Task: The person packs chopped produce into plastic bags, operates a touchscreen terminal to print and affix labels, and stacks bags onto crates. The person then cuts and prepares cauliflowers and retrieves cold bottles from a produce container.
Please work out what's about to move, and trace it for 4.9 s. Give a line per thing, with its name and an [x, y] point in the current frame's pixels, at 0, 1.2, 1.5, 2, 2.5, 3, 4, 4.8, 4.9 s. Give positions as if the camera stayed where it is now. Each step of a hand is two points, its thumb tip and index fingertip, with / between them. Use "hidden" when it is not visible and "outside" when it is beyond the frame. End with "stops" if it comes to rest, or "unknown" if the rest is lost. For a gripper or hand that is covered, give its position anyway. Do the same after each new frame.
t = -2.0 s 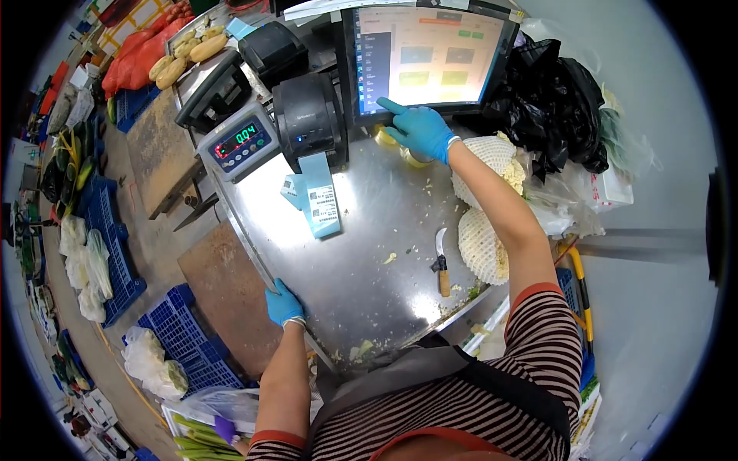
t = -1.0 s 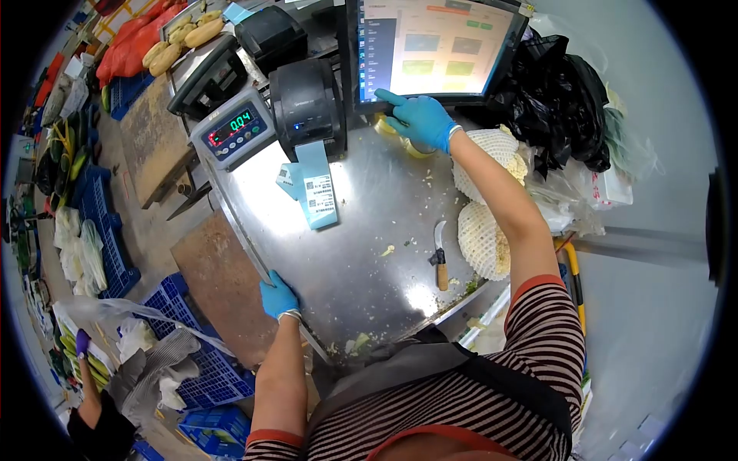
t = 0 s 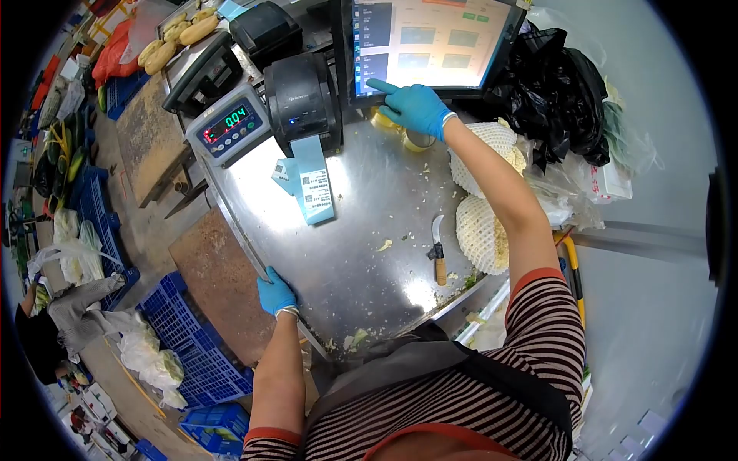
curved knife with wooden handle: [438, 251] [438, 251] [438, 251] [443, 251] [459, 369] [497, 366] [539, 360] [573, 427] [581, 446]
large clear plastic bag: hidden hidden [518, 327] [518, 327] [518, 327] [518, 327] [522, 340] [445, 338] [439, 330]
left hand: [270, 268]/[267, 277] [270, 268]/[266, 274] [270, 268]/[267, 278] [272, 268]/[270, 280] [273, 268]/[273, 275] [442, 362]/[437, 340] [507, 381]/[522, 352] [328, 443]/[345, 443] [299, 457]/outside
right hand: [385, 106]/[398, 108] [379, 97]/[385, 91] [404, 187]/[410, 160] [433, 247]/[446, 231] [446, 361]/[443, 350] [523, 384]/[531, 382] [528, 357]/[524, 362] [573, 358]/[582, 353] [584, 385]/[598, 388]

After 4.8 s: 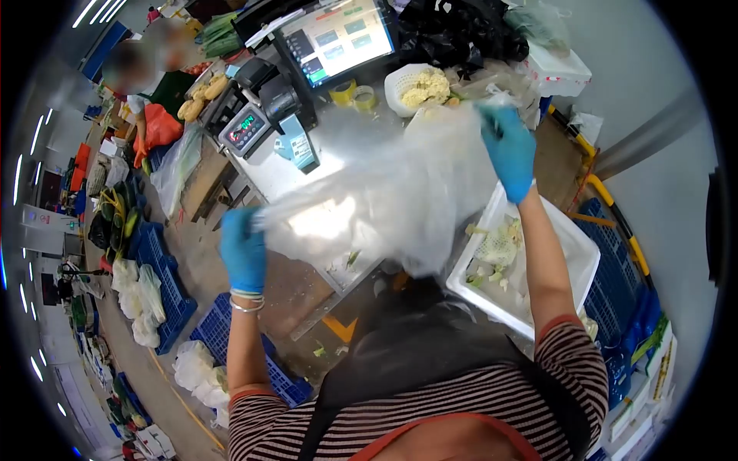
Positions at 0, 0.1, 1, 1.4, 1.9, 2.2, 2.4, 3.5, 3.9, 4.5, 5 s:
curved knife with wooden handle: [510, 158] [471, 116] [383, 168] [463, 207] [534, 249] [524, 224] [505, 220] [492, 220] [498, 224] [527, 272] [547, 309]
large clear plastic bag: [386, 190] [351, 160] [326, 192] [352, 174] [388, 188] stops
left hand: [255, 229]/[259, 210] [230, 239]/[224, 216] [271, 240]/[264, 241] [316, 243]/[310, 238] [382, 160]/[389, 143] [352, 84]/[356, 80] [345, 74]/[359, 62] [349, 69]/[361, 55] [327, 30]/[335, 9] [461, 114]/[475, 106] [498, 247]/[493, 243]
right hand: [490, 130]/[483, 113] [462, 102]/[452, 78] [392, 173]/[397, 160] [435, 204]/[442, 187] [513, 257]/[509, 252] [508, 239]/[505, 236] [495, 235]/[492, 235] [485, 235]/[484, 235] [490, 238]/[490, 237] [487, 286]/[482, 282] [537, 307]/[530, 304]

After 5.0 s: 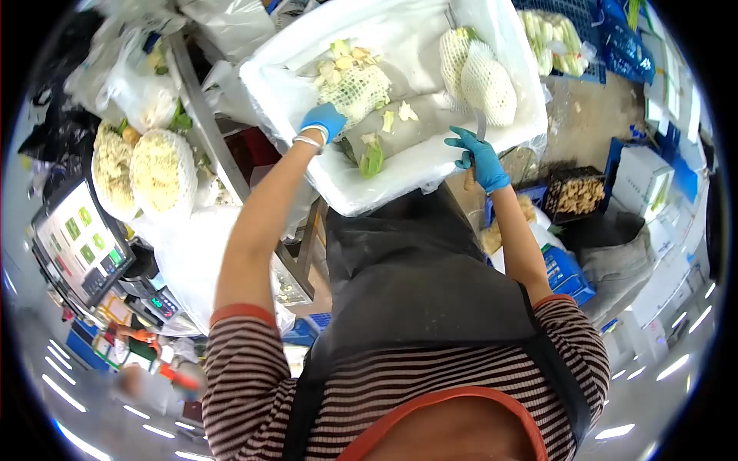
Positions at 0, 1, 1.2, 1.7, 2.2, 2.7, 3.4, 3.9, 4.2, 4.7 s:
curved knife with wooden handle: [476, 146] [446, 186] [437, 197] [563, 195] [510, 133] [463, 93] [467, 5] [482, 19] [490, 28] hidden
cauliflower in white foam net: [355, 92] [369, 114] [388, 108] [381, 170] [367, 279] [391, 215] hidden hidden hidden [374, 176]
brown paper strip: hidden hidden hidden hidden hidden hidden hidden hidden [389, 15] [389, 56]
left hand: [344, 118]/[337, 115] [369, 128]/[361, 105] unknown
right hand: [465, 134]/[453, 130] [404, 151]/[405, 127] [423, 189]/[420, 177] [497, 220]/[512, 110] [462, 321]/[438, 302] [435, 115]/[404, 96] outside unknown

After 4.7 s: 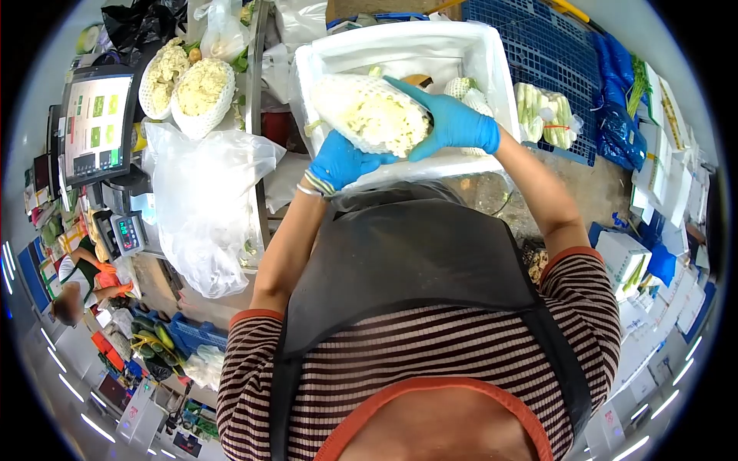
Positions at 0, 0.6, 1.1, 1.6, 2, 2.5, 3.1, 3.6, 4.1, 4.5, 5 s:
curved knife with wooden handle: hidden hidden hidden [248, 199] [361, 176] [521, 159] [421, 183] [421, 183] [422, 183] [366, 215] [328, 244]
large clear plastic bag: [208, 202] [208, 202] [202, 197] [203, 202] [201, 220] stops
cauliflower in white foam net: [371, 115] [412, 80] [306, 238] [194, 173] stops
cauliflower in white foam net: [477, 108] [477, 108] [477, 108] [477, 108] [470, 119] [483, 116] [370, 126] [334, 187] [323, 224] [312, 234] [314, 244]
left hand: [387, 146]/[383, 107] [384, 201]/[389, 181] [175, 256]/[177, 249] [233, 274]/[247, 277] [172, 260]/[151, 271] [354, 163]/[350, 148] [347, 171]/[323, 137] [277, 194]/[281, 178] [270, 185]/[294, 162] [254, 216]/[261, 206] [262, 237]/[262, 225]
right hand: [412, 155]/[389, 85] [462, 80]/[446, 71] [296, 201]/[290, 212] [228, 195]/[230, 199] [465, 131]/[488, 122] [509, 128]/[505, 120] [402, 141]/[396, 124] [372, 189]/[358, 158] [410, 193]/[409, 174] [360, 207]/[362, 212] [321, 243]/[330, 238]

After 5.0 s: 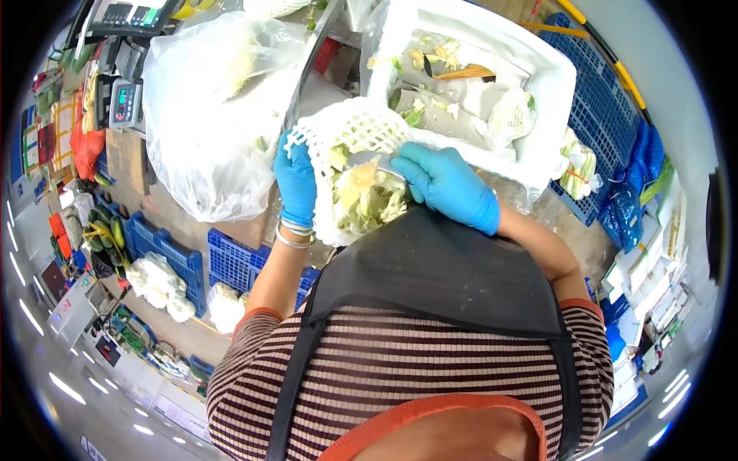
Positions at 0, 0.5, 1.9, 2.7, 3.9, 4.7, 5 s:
curved knife with wooden handle: [398, 171] [404, 176] [491, 115] hidden hidden hidden hidden
cauliflower in white foam net: [355, 171] [371, 162] [423, 110] [353, 133] [224, 95] stops
cauliflower in white foam net: [512, 116] [512, 116] [512, 116] [512, 116] [519, 111] [516, 130] [493, 94]
left hand: [299, 140]/[302, 128] [337, 113]/[341, 104] [408, 146]/[419, 136] [167, 183]/[151, 183] [341, 70]/[325, 42] [488, 101]/[498, 114] [453, 93]/[464, 82]
right hand: [395, 165]/[400, 166] [404, 169]/[409, 182] [476, 111]/[464, 89] [369, 105]/[356, 92] [499, 110]/[528, 106] [543, 186]/[542, 167] [542, 174]/[535, 150]

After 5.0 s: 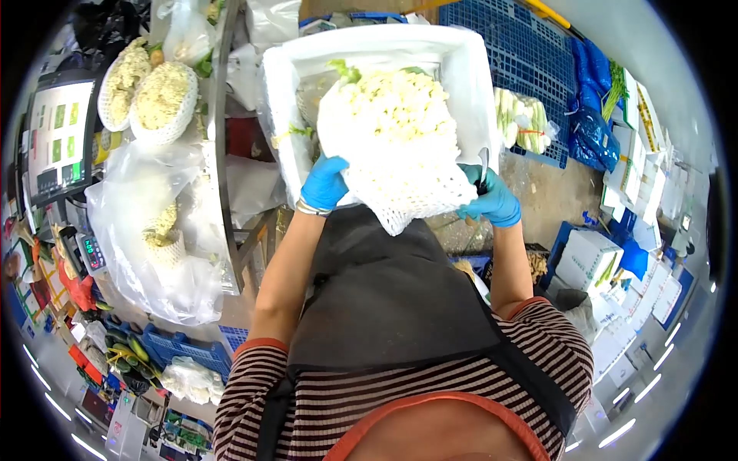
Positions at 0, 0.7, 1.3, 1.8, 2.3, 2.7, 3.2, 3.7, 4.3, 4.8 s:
curved knife with wooden handle: hidden hidden hidden hidden [91, 324] [135, 327] [173, 301] [247, 187] [174, 233] [190, 203]
large clear plastic bag: [156, 236] [156, 236] [148, 251] [114, 322] [128, 382] [162, 386] [196, 327] [274, 178] stops
cauliflower in white foam net: [144, 196] [144, 196] [144, 196] [144, 196] [156, 308] [183, 334] [200, 320] hidden hidden hidden
cauliflower in white foam net: [165, 240] [165, 240] [165, 240] [165, 240] [186, 344] [203, 350] [231, 325] hidden hidden hidden
cauliflower in white foam net: [390, 136] [286, 223] [236, 273] [110, 309] [135, 348] [165, 355] [205, 305] hidden hidden hidden
left hand: [345, 163]/[358, 135] [221, 236]/[222, 213] [168, 322]/[161, 315] [113, 383]/[107, 372] [124, 428]/[118, 425] [181, 419]/[181, 416] [215, 359]/[212, 356] [225, 244]/[202, 225] [184, 229]/[181, 236] [330, 163]/[323, 144]
right hand: [469, 204]/[455, 177] [337, 203]/[326, 152] [237, 231]/[226, 232] [134, 321]/[97, 298] [75, 335]/[81, 337] [137, 340]/[142, 337] [177, 314]/[170, 301] [228, 186]/[227, 195] [318, 159]/[318, 141] [397, 153]/[390, 134]

